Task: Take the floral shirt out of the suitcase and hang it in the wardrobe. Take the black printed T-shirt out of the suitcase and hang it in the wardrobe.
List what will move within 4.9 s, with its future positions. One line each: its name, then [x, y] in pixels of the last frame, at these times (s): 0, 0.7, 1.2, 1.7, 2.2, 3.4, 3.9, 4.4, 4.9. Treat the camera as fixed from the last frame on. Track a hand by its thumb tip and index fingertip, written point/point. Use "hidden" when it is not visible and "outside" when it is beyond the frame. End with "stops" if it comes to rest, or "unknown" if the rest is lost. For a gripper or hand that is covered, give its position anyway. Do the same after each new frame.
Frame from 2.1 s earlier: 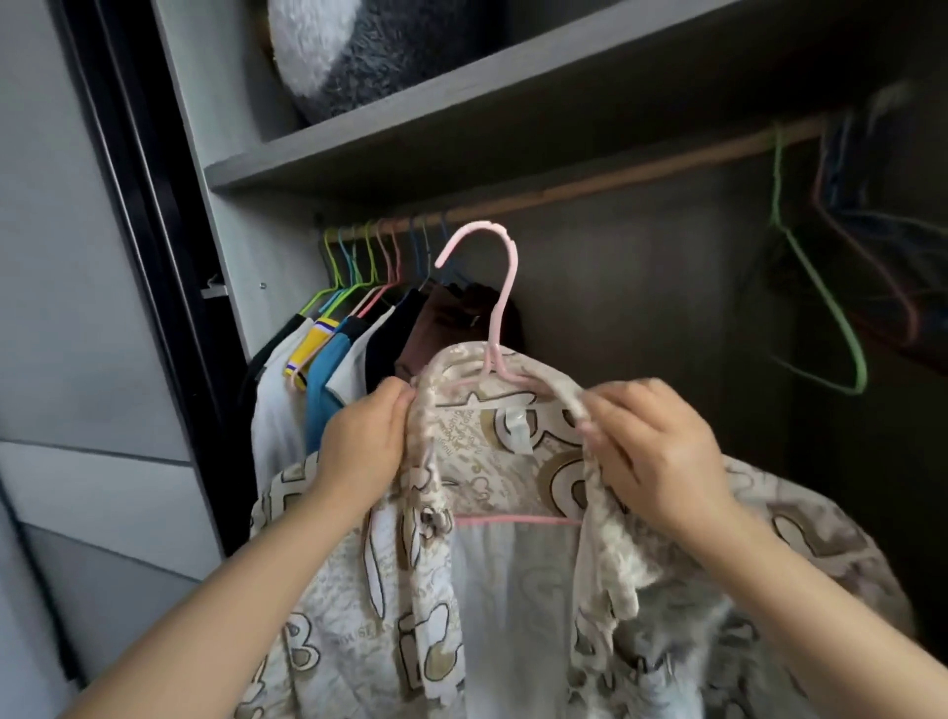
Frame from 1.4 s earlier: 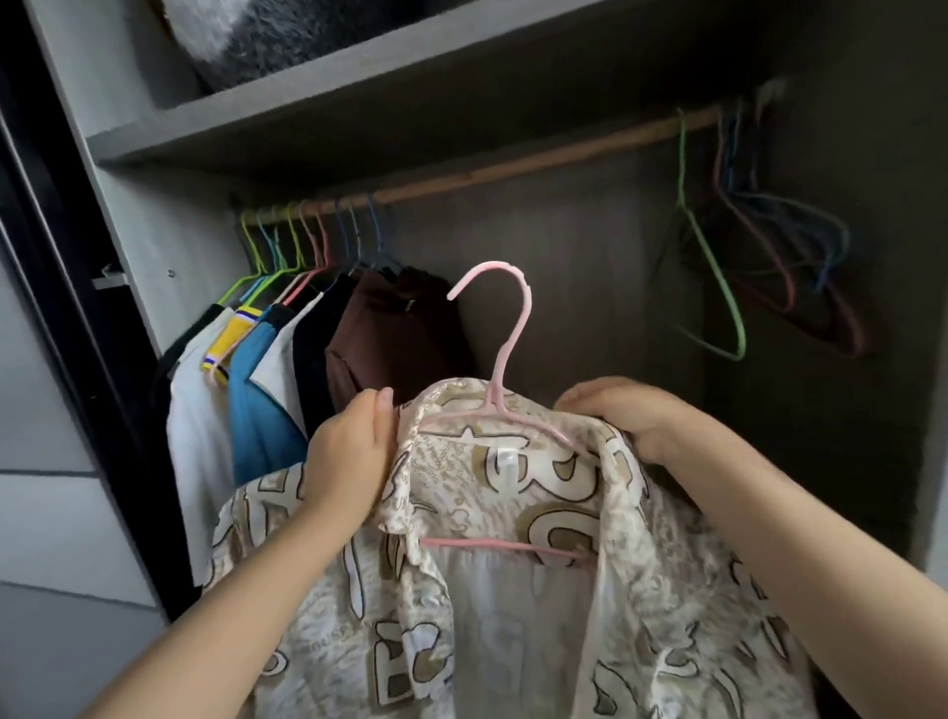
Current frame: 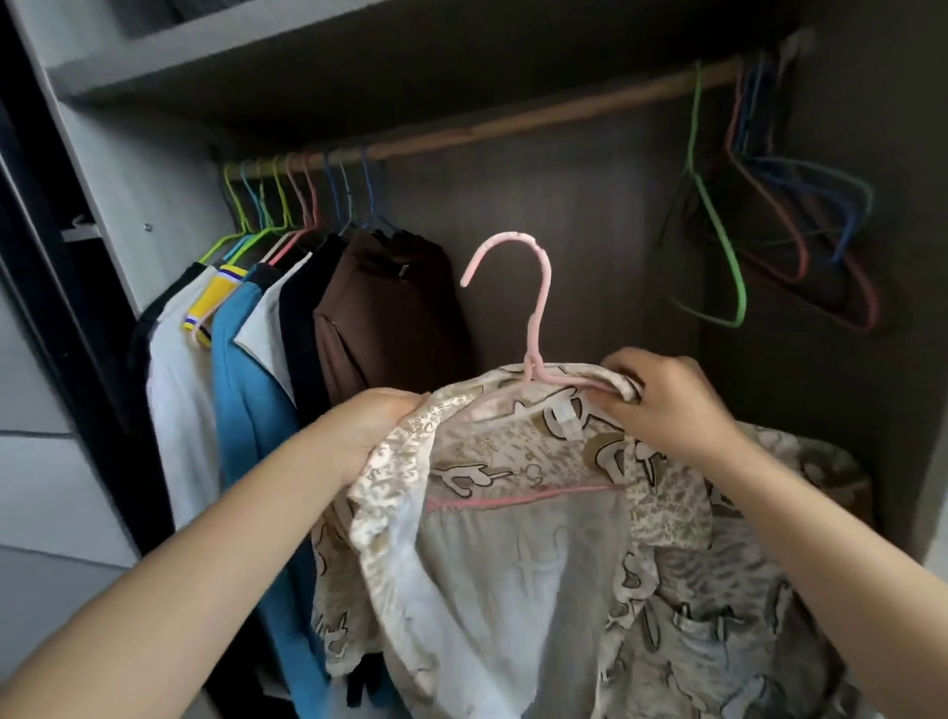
beige letter-patterned shirt: [548, 563] [541, 582] [544, 519] [545, 551] outside [426, 374] [408, 388] [412, 438] [412, 438]
pink plastic hanger: [533, 368] [506, 374] [550, 312] [513, 321] [580, 466] [405, 188] [389, 201] [401, 202] [401, 202]
left hand: [436, 397]/[446, 414] [444, 422]/[444, 402] [478, 359]/[447, 339] [473, 362]/[434, 376] [452, 419]/[428, 392] [330, 285]/[330, 274] [316, 288]/[320, 275] [241, 363]/[269, 349] outside
right hand: [582, 391]/[593, 383] [557, 391]/[580, 401] [591, 333]/[612, 349] [577, 364]/[597, 387] [624, 505]/[630, 520] [399, 223]/[411, 209] [374, 259]/[394, 245] [338, 341]/[354, 354] outside

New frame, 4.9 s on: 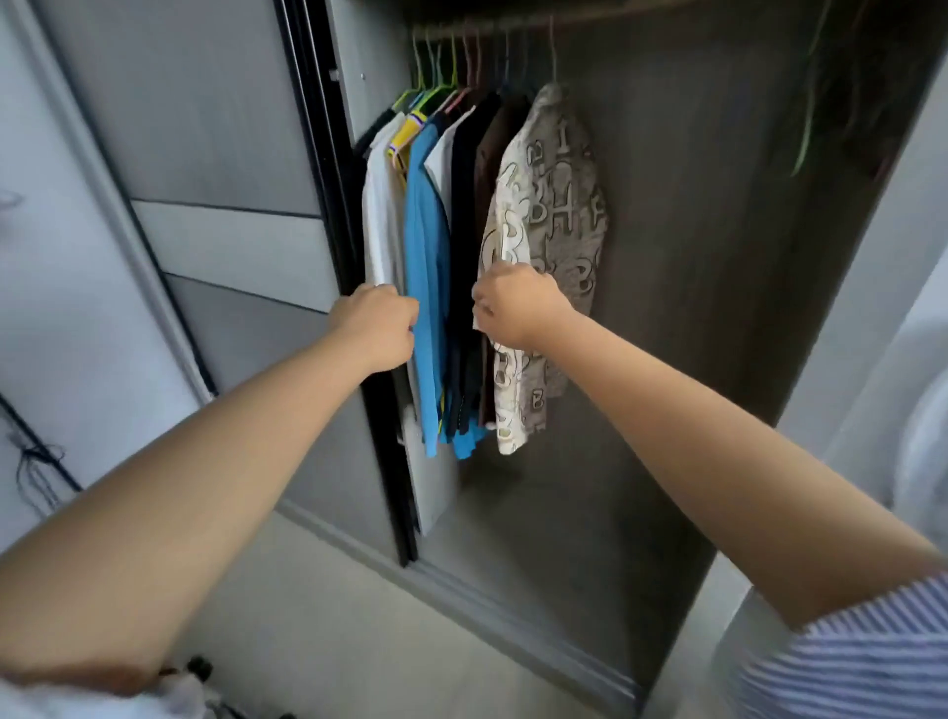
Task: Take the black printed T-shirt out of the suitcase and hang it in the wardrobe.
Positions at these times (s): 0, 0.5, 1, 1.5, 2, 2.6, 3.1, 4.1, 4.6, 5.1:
left hand: [404, 323]/[409, 312] outside/[176, 712] outside outside outside outside outside outside outside outside
right hand: [482, 297]/[491, 313] [316, 624]/[327, 625] outside outside outside outside outside outside outside outside

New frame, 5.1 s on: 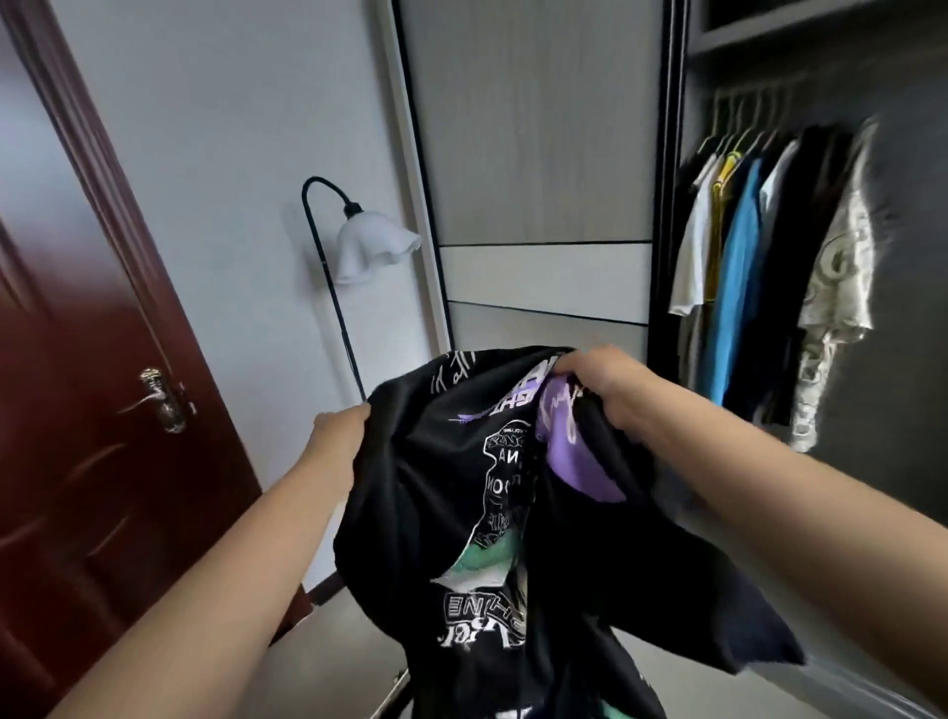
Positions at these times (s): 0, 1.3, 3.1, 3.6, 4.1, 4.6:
black printed T-shirt: [504, 526] [600, 507] [622, 582] [678, 687] [847, 588] outside
left hand: [376, 403]/[366, 414] [444, 506]/[468, 553] [434, 520]/[450, 511] [734, 453]/[745, 463] [836, 367]/[860, 369] [877, 329]/[911, 343]
right hand: [547, 376]/[548, 379] [627, 328]/[609, 304] [724, 313]/[698, 342] [747, 514]/[739, 469] outside outside

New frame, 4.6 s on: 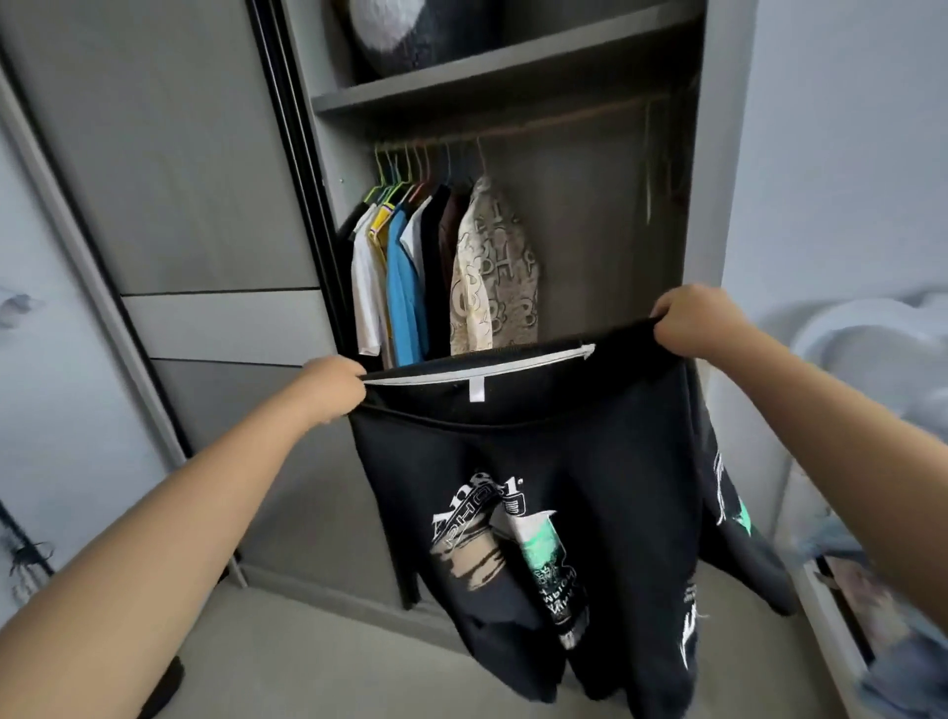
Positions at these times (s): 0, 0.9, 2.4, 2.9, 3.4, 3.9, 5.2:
black printed T-shirt: [548, 504] [542, 351] [463, 342] [430, 377] [393, 411] [386, 417] [439, 397]
green plastic hanger: [647, 170] [647, 170] [555, 299] [533, 244] [498, 273] [493, 296] [494, 331]
left hand: [343, 393]/[356, 405] [466, 244]/[483, 249] [433, 247]/[437, 250] [393, 272]/[395, 275] [345, 290]/[351, 293] [342, 305]/[343, 303] [422, 302]/[436, 308]
right hand: [669, 321]/[646, 328] [615, 243]/[606, 256] [528, 275]/[535, 270] [548, 225]/[540, 230] [488, 250]/[489, 261] [490, 278]/[486, 296] [482, 311]/[478, 321]

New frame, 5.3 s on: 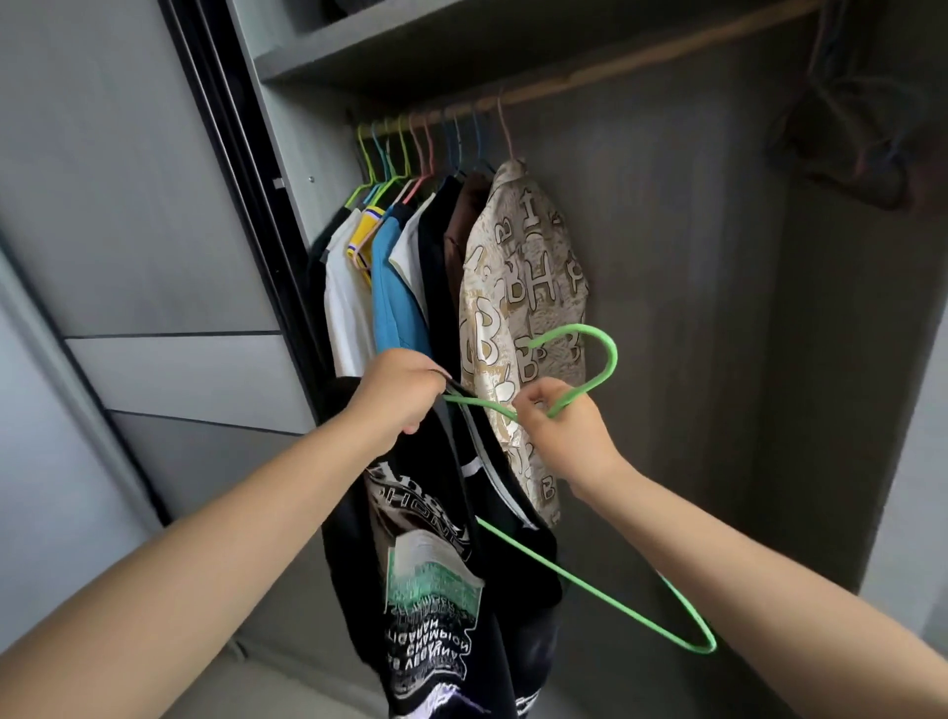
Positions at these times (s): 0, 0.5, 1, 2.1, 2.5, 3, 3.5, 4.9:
black printed T-shirt: [444, 563] [471, 533] [463, 555] [390, 532] [389, 580] [454, 507] [484, 500] [786, 538]
green plastic hanger: [541, 445] [568, 419] [581, 365] [399, 323] [413, 399] [408, 328] [471, 327] [695, 274]
left hand: [424, 386]/[452, 389] [469, 360]/[445, 356] [523, 348]/[476, 365] [344, 292]/[316, 337] [376, 373]/[349, 380] [377, 321]/[350, 366] [438, 321]/[407, 356] [519, 369]/[506, 353]
right hand: [520, 398]/[510, 412] [555, 371]/[548, 364] [577, 323]/[550, 325] [581, 482]/[579, 482] [523, 439]/[545, 442] [549, 370]/[570, 303] [520, 345]/[562, 367] [824, 307]/[876, 332]

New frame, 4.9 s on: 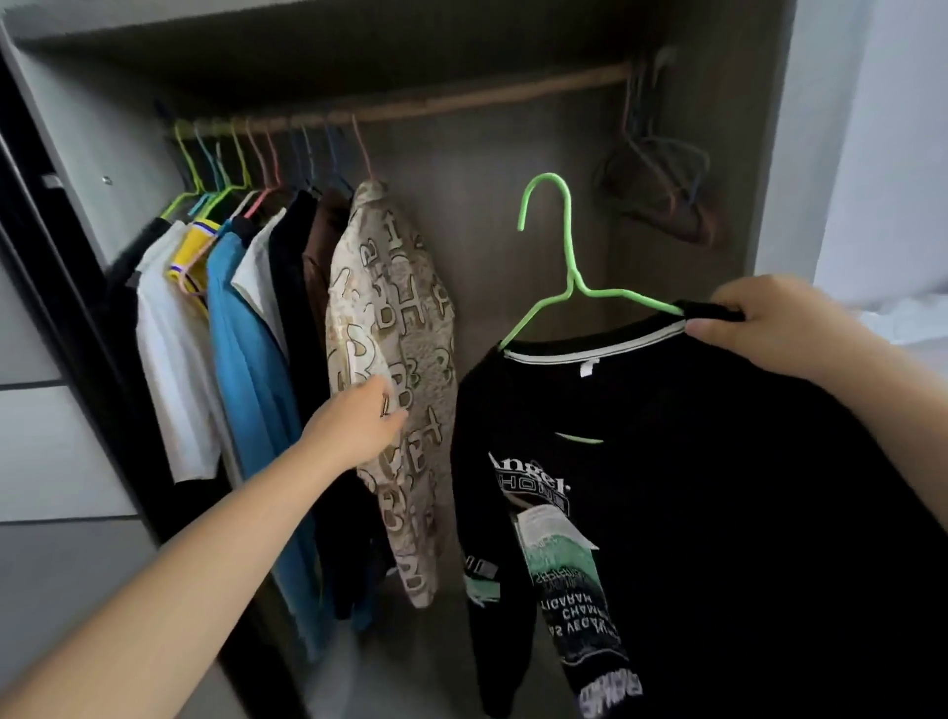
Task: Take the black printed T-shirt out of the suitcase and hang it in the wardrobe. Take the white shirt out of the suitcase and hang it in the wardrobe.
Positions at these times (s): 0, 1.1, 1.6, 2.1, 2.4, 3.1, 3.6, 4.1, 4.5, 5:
black printed T-shirt: [667, 526] [498, 320] [467, 323] [420, 349] [424, 348] [427, 330] [416, 390] [416, 390] [416, 390] hidden
green plastic hanger: [575, 293] [451, 154] [418, 139] [397, 170] [398, 172] [398, 173] [398, 173] hidden hidden hidden
left hand: [407, 398]/[388, 381] [335, 269]/[334, 252] [334, 269]/[333, 257] [335, 269]/[333, 257] [338, 271]/[338, 258] [354, 258]/[344, 249] [216, 427]/[197, 411] outside unknown
right hand: [677, 321]/[718, 340] [457, 188]/[461, 197] [427, 160]/[438, 159] [392, 198]/[393, 199] [392, 202]/[394, 207] [401, 212]/[401, 211] [290, 350]/[292, 367] outside unknown

